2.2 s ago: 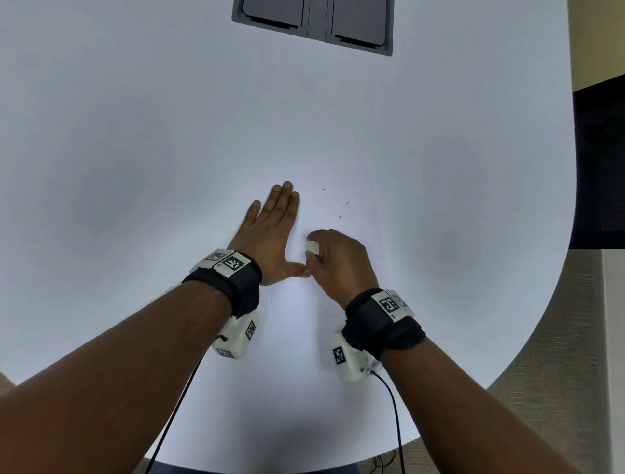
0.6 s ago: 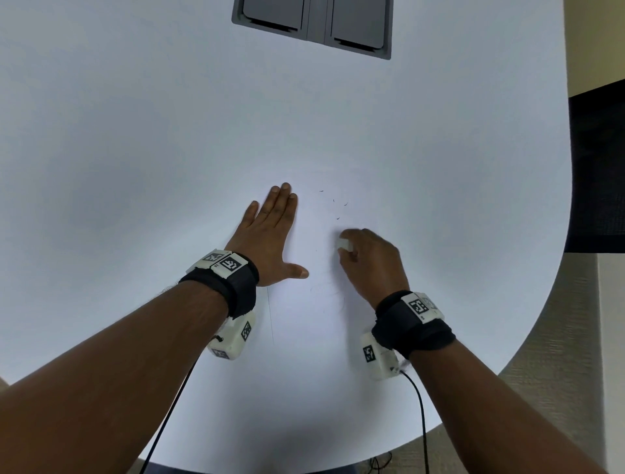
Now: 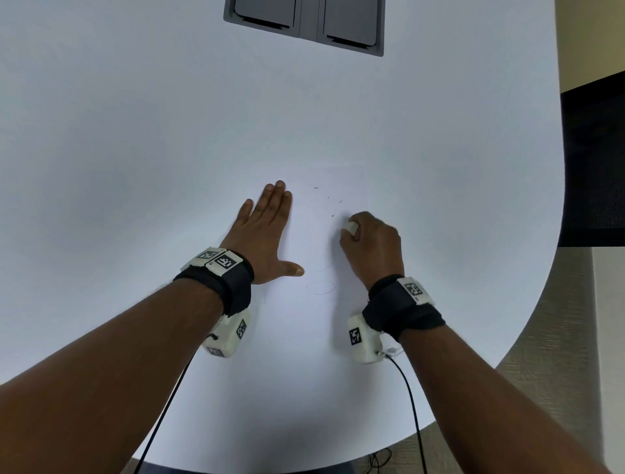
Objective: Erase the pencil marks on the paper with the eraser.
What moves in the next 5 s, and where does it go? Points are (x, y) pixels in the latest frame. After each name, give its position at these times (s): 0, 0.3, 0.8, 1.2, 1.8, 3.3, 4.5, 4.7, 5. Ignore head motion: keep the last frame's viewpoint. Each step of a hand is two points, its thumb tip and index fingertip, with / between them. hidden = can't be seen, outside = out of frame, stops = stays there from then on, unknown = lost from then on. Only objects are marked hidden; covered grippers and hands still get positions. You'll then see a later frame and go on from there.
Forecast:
small white eraser: (352, 228) (341, 232) (344, 264) (341, 253) (338, 264) (343, 261) (331, 258) (317, 268) (327, 264)
left hand: (304, 267)/(286, 191) (305, 267)/(286, 192) (305, 267)/(287, 192) (305, 268)/(288, 192) (305, 272)/(289, 194) (307, 280)/(290, 200) stops
right hand: (349, 232)/(352, 226) (338, 237)/(340, 228) (344, 268)/(340, 256) (339, 256)/(336, 246) (336, 267)/(338, 263) (340, 267)/(343, 262) (328, 264)/(329, 251) (316, 275)/(315, 262) (328, 273)/(328, 259)

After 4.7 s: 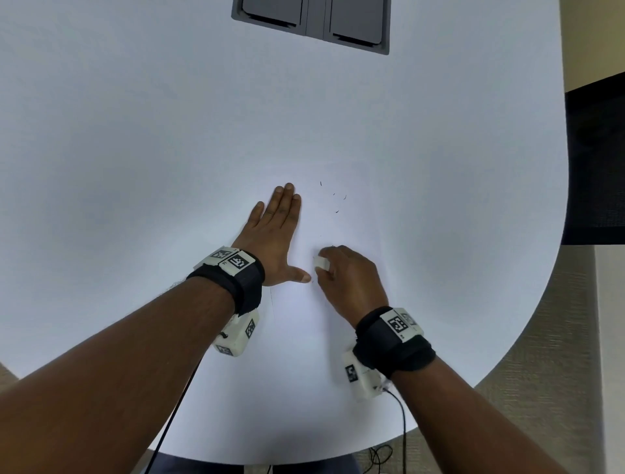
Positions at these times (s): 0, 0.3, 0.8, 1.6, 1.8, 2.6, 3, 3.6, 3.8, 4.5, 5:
small white eraser: (322, 263) (331, 259) (326, 258) (354, 250) (358, 252) (333, 275) (350, 282) (356, 277) (349, 269) (352, 259) (357, 261)
left hand: (312, 275)/(294, 196) (312, 274)/(295, 196) (312, 275)/(295, 196) (311, 273)/(299, 200) (311, 278)/(299, 209) (311, 293)/(297, 212) (309, 294)/(297, 212) (309, 294)/(297, 212) (309, 294)/(297, 212) (331, 300)/(311, 222) (331, 302)/(310, 222)
right hand: (321, 271)/(320, 258) (333, 268)/(333, 254) (327, 269)/(327, 255) (352, 255)/(352, 248) (357, 255)/(357, 251) (333, 284)/(332, 270) (353, 290)/(352, 279) (356, 287)/(354, 273) (350, 278)/(346, 264) (353, 266)/(350, 255) (356, 268)/(353, 260)

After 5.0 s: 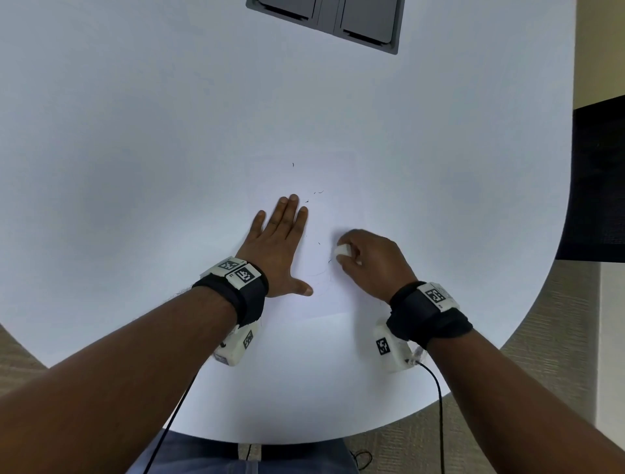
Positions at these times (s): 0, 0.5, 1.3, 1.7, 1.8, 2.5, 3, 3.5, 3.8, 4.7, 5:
small white eraser: (344, 250) (341, 252) (319, 271) (296, 270) (302, 276) (306, 265) (327, 269) (327, 269) (335, 264) (342, 279) (344, 276)
left hand: (314, 289)/(301, 208) (313, 288)/(301, 208) (305, 292)/(286, 212) (300, 293)/(283, 213) (302, 293)/(283, 214) (302, 293)/(284, 213) (300, 293)/(283, 214) (300, 294)/(283, 214) (300, 294)/(283, 214) (301, 293)/(287, 217) (311, 302)/(290, 225)
right hand: (342, 257)/(340, 249) (341, 260)/(338, 251) (326, 277)/(320, 268) (295, 274)/(292, 266) (305, 284)/(300, 274) (308, 274)/(303, 264) (328, 276)/(322, 262) (339, 275)/(327, 266) (349, 272)/(338, 267) (344, 281)/(340, 273) (344, 279)/(342, 269)

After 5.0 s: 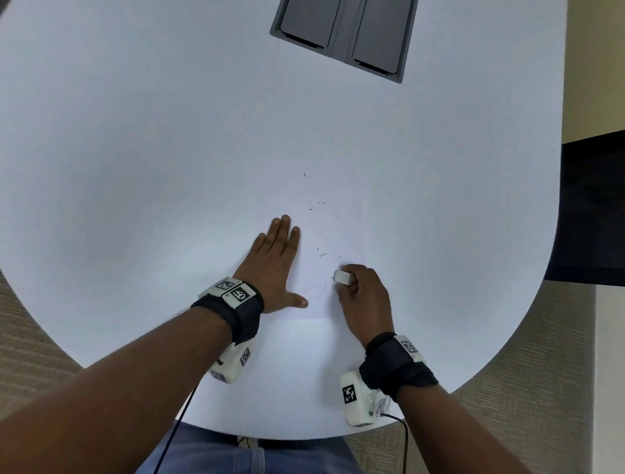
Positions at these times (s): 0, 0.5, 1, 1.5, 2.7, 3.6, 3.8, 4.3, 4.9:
small white eraser: (343, 278) (355, 261) (348, 257) hidden (313, 288) (325, 296) (358, 264) (333, 287) (326, 294)
left hand: (310, 299)/(295, 226) (309, 302)/(294, 226) (310, 301)/(293, 226) (310, 301)/(293, 226) (311, 301)/(293, 228) (310, 301)/(292, 227) (309, 301)/(293, 226) (322, 304)/(296, 231) (323, 304)/(295, 232)
right hand: (343, 280)/(341, 270) (350, 264)/(353, 266) (346, 265)/(339, 256) (343, 249)/(328, 232) (314, 292)/(314, 291) (328, 301)/(328, 300) (357, 268)/(360, 266) (332, 292)/(331, 288) (327, 297)/(328, 296)

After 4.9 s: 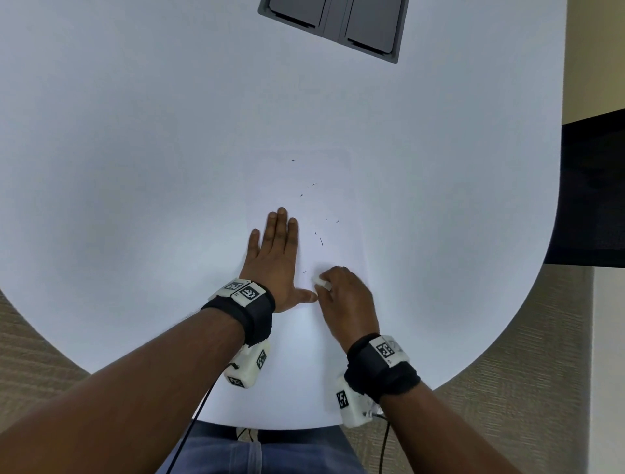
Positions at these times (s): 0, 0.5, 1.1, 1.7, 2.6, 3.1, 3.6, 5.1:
small white eraser: (322, 283) (337, 273) (348, 269) (332, 268) (315, 274) (311, 288) (319, 287) (322, 283)
left hand: (319, 294)/(290, 221) (317, 295)/(289, 221) (318, 295)/(289, 221) (318, 296)/(289, 221) (318, 296)/(279, 228) stops
right hand: (324, 287)/(324, 285) (335, 276)/(343, 279) (347, 272)/(354, 272) (334, 274)/(333, 268) (324, 282)/(318, 270) (319, 293)/(308, 287) (326, 292)/(319, 286) (329, 290)/(325, 282)

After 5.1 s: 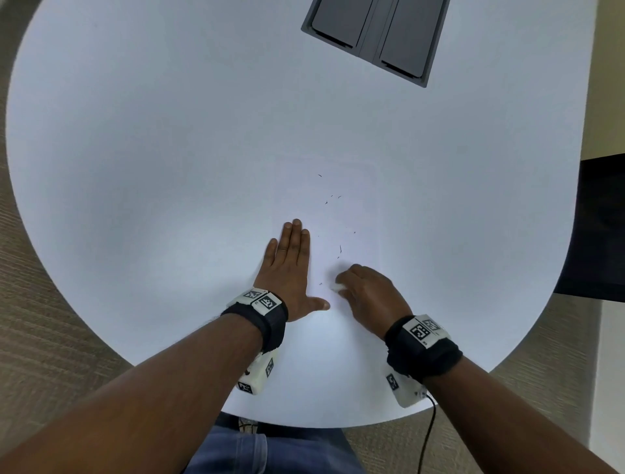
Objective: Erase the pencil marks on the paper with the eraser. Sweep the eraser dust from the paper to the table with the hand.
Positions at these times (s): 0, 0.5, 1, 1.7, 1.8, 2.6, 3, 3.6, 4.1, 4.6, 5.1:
small white eraser: (338, 286) (340, 247) (336, 255) (328, 261) (340, 263) (411, 271) stops
left hand: (331, 301)/(301, 230) (331, 301)/(301, 231) (329, 305)/(303, 231) (309, 314)/(301, 237) (307, 313)/(301, 238) (297, 288)/(278, 236) (324, 337)/(323, 276) (319, 316)/(319, 273) (348, 319)/(352, 278) (306, 260)/(291, 221) (355, 288)/(363, 255)
right hand: (344, 293)/(340, 286) (335, 252)/(336, 244) (334, 257)/(334, 252) (341, 255)/(325, 257) (332, 261)/(317, 246) (420, 275)/(415, 269) (374, 298)/(378, 276) (352, 313)/(361, 279) (351, 310)/(363, 273) (351, 306)/(365, 271) (352, 306)/(369, 267)

